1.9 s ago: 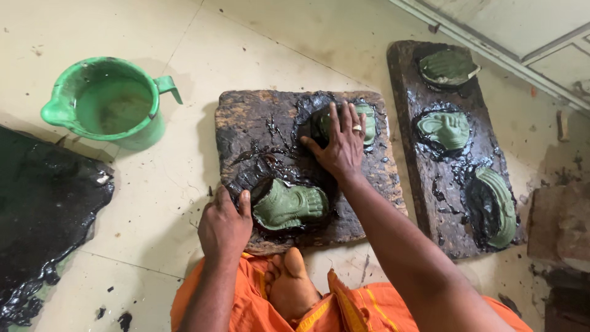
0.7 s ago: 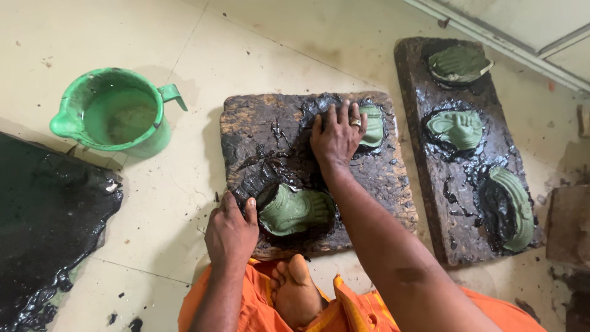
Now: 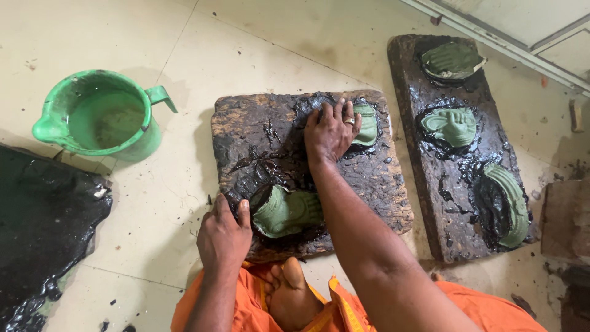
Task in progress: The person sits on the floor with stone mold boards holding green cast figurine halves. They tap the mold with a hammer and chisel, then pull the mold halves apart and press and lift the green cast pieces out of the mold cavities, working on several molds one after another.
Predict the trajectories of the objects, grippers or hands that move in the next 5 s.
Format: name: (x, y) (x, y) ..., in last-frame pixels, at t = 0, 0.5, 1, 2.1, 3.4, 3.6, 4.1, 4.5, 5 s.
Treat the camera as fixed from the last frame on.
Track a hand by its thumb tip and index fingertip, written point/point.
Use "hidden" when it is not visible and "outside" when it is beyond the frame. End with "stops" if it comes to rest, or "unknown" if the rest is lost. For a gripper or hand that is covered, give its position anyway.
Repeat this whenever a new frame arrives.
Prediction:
left hand: (242, 202)/(220, 197) (242, 201)/(220, 196) (235, 204)/(211, 198) (266, 191)/(234, 157) (342, 157)/(341, 87) (339, 157)/(339, 94) (340, 157)/(336, 68) (351, 154)/(347, 77) (290, 236)/(259, 160)
right hand: (315, 107)/(322, 104) (321, 157)/(335, 113) (317, 154)/(328, 117) (348, 155)/(375, 139) (346, 161)/(372, 145) (346, 161)/(371, 146) (349, 159)/(375, 143) (352, 154)/(379, 137) (353, 152)/(378, 137)

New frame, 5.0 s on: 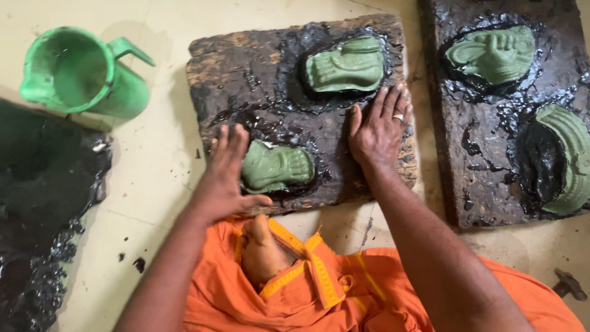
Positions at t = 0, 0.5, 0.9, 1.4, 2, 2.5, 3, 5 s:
left hand: (276, 191)/(239, 112) (285, 197)/(261, 118) (283, 196)/(259, 120) (282, 194)/(250, 107) (265, 188)/(206, 133) (267, 187)/(216, 133) (249, 164)/(239, 132) (277, 141)/(264, 115)
right hand: (353, 98)/(389, 78) (319, 139)/(343, 100) (286, 192)/(316, 130) (291, 190)/(307, 125) (500, 258)/(537, 225) (571, 279)/(564, 271) (583, 279)/(574, 275) unknown

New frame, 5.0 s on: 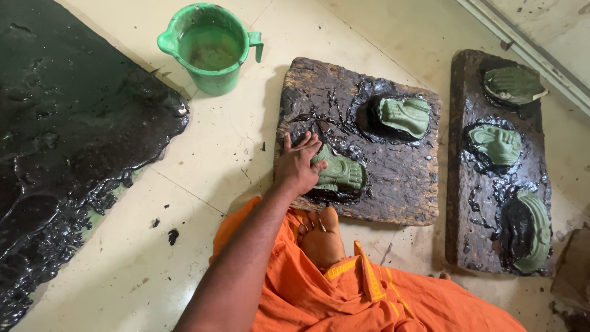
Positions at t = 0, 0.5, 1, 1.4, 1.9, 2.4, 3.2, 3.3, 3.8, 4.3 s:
left hand: (331, 158)/(321, 134) (328, 162)/(299, 123) (327, 162)/(314, 128) (327, 170)/(314, 115) (321, 169)/(319, 124) (324, 162)/(320, 119) (291, 146)/(294, 131) (296, 157)/(298, 141) (311, 159)/(304, 136) (332, 176)/(306, 131)

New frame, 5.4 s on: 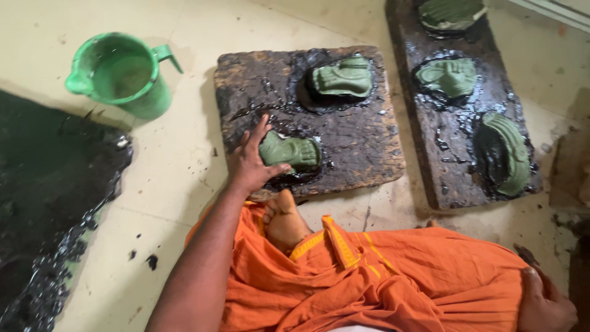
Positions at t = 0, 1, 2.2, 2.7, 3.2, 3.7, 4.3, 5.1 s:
square wooden board with two green foot casts: (308, 123) (308, 123) (308, 123) (308, 123) (308, 123) (308, 123) (310, 120) (303, 108)
left hand: (290, 168)/(265, 112) (279, 176)/(254, 128) (283, 175)/(261, 129) (288, 167)/(266, 118) (293, 167)/(266, 115) (283, 182)/(256, 125) (284, 174)/(261, 114) (281, 154)/(222, 111)
right hand: (530, 272)/(532, 270) (513, 274)/(518, 278) (515, 258)/(516, 258) (515, 261)/(519, 261) (524, 264)/(528, 265) (524, 264)/(524, 262) (524, 267)/(523, 264) (523, 262)/(525, 259)

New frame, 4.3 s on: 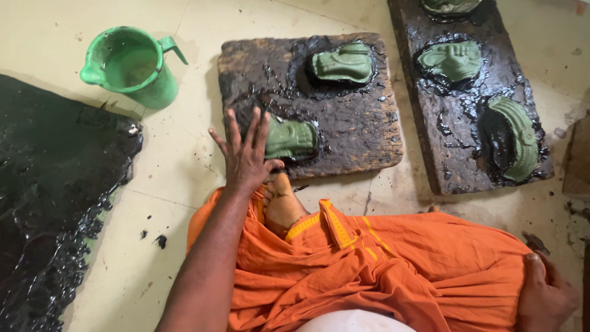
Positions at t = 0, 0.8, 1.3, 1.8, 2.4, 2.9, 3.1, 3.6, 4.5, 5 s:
square wooden board with two green foot casts: (309, 106) (302, 94) stops
small black lump of pitch: (161, 241) (161, 241) (161, 241) (161, 241) (161, 241) (161, 241) (161, 241) (161, 241) (173, 244) hidden
left hand: (286, 160)/(262, 102) (283, 142)/(226, 101) (279, 134)/(226, 100) (282, 141)/(226, 99) (266, 136)/(217, 100) (74, 290)/(52, 285) (111, 295)/(85, 285) (157, 225)/(152, 206) (172, 224)/(170, 222) (281, 234)/(282, 228)
right hand: (532, 254)/(531, 251) (531, 249)/(534, 246) (533, 251)/(536, 250) (531, 252)/(531, 249) (540, 266)/(548, 261) (319, 193)/(306, 176) (312, 185)/(306, 171) (332, 195)/(327, 189) (325, 195)/(321, 190) (348, 196)/(338, 192)

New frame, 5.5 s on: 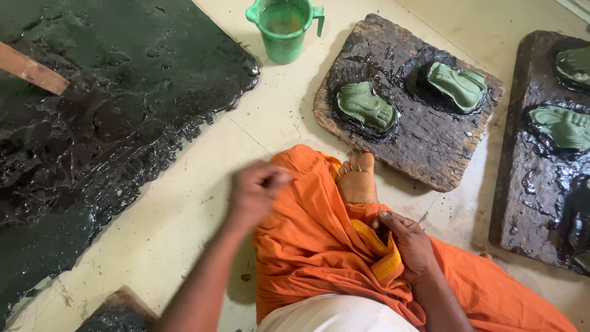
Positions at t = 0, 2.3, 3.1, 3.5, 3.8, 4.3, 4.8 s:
left hand: (284, 178)/(287, 176) (255, 152)/(254, 134) (314, 99)/(282, 77) (335, 103)/(313, 87) (335, 112)/(315, 98) (333, 117)/(314, 102) (331, 117)/(313, 103)
right hand: (385, 213)/(378, 226) outside (527, 318)/(542, 319) (463, 170)/(503, 150) (426, 116)/(459, 73) (428, 108)/(451, 79) (426, 106)/(451, 81)

